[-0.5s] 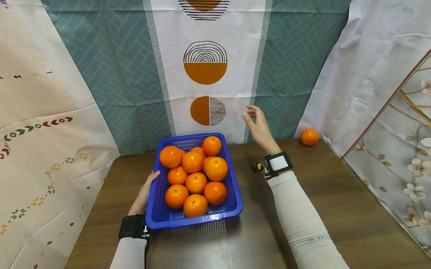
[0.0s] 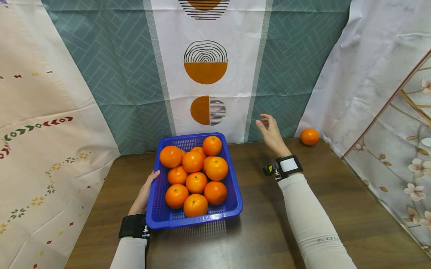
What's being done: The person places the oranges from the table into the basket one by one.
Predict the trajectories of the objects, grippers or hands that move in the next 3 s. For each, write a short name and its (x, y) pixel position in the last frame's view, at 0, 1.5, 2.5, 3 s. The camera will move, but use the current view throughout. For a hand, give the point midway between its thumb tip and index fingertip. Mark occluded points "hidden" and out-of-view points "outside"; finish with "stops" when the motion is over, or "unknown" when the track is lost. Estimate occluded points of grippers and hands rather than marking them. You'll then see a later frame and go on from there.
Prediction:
right hand: (258, 118) (301, 127) (304, 129) (304, 130)

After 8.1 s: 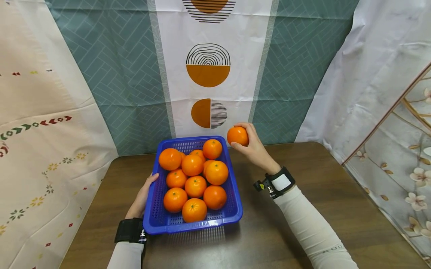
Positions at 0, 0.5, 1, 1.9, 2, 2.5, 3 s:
orange: (238, 137) (222, 139) (204, 146) (183, 168) (181, 171) (176, 181) (172, 182)
right hand: (231, 134) (215, 138) (195, 146) (175, 171) (174, 174) (169, 184) (165, 187)

